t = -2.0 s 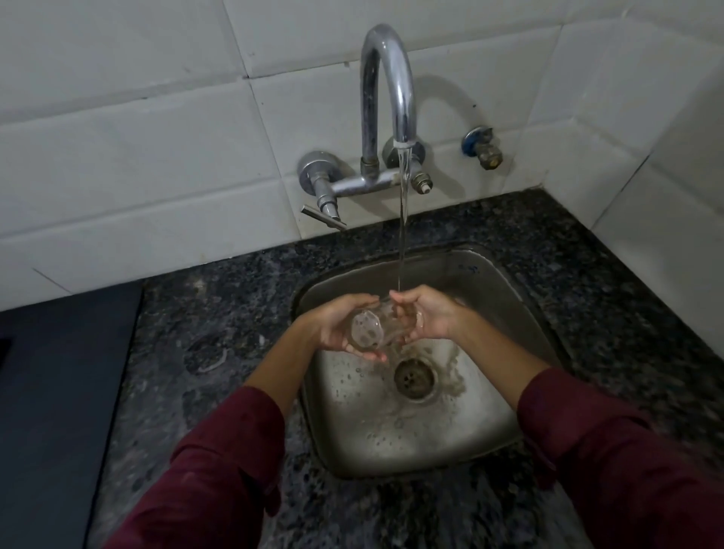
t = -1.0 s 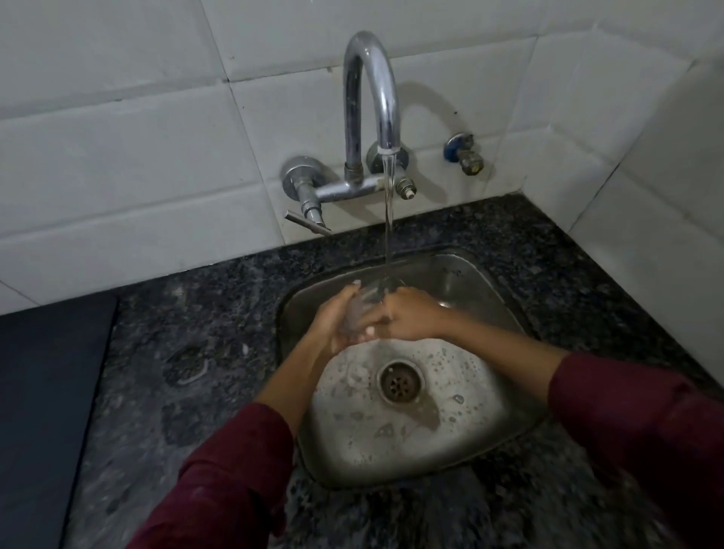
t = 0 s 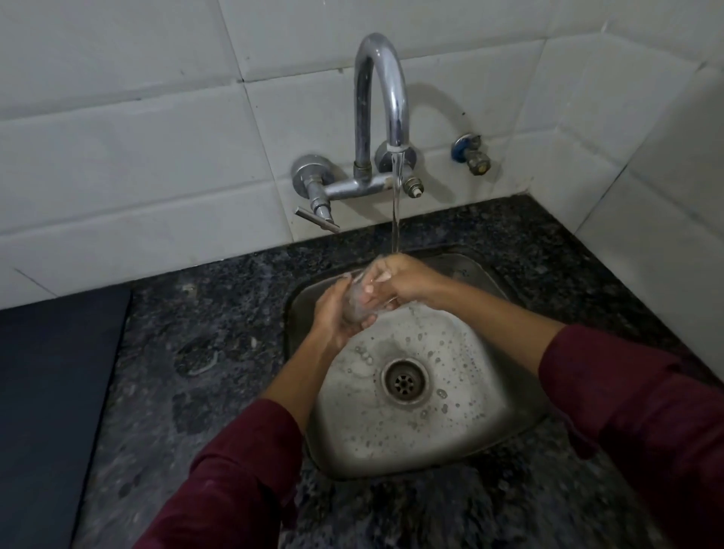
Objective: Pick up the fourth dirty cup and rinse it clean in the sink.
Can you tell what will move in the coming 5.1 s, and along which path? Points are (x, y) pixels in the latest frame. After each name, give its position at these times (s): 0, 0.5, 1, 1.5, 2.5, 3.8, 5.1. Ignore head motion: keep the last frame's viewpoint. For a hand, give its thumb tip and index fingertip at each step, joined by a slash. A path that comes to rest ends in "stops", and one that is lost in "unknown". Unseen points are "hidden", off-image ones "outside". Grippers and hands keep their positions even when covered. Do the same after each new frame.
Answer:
clear drinking glass: (368, 293) (387, 338) (382, 329) (388, 292) (382, 296) (386, 338) (385, 287)
left hand: (353, 275)/(366, 281) (387, 317)/(405, 344) (398, 330)/(403, 326) (399, 321)/(375, 287) (409, 300)/(397, 273) (416, 324)/(409, 326) (369, 247)/(382, 269)
right hand: (364, 296)/(361, 290) (385, 315)/(387, 323) (386, 279)/(384, 303) (386, 271)/(383, 283) (393, 257)/(384, 272) (404, 297)/(394, 301) (379, 329)/(390, 256)

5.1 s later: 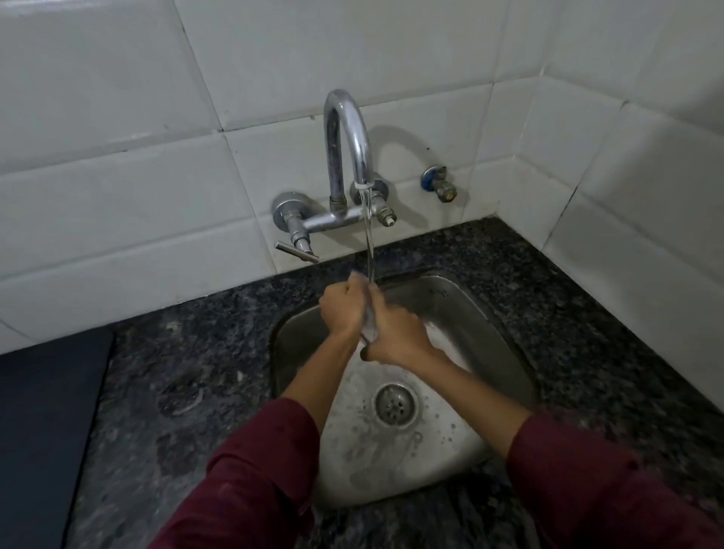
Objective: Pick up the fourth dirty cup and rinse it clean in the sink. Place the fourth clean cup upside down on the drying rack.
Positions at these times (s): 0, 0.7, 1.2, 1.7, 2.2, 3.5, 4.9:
clear drinking glass: (366, 312) (362, 299) (385, 301) (366, 320) (376, 314) (387, 351) outside
left hand: (349, 274)/(362, 295) (345, 263)/(362, 275) (384, 269)/(408, 285) (377, 324)/(361, 278) (311, 245)/(298, 249) (403, 382)/(378, 354) outside
right hand: (362, 353)/(369, 282) (353, 292)/(346, 276) (384, 271)/(375, 285) (355, 343)/(362, 292) (358, 333)/(373, 287) (397, 341)/(384, 308) outside

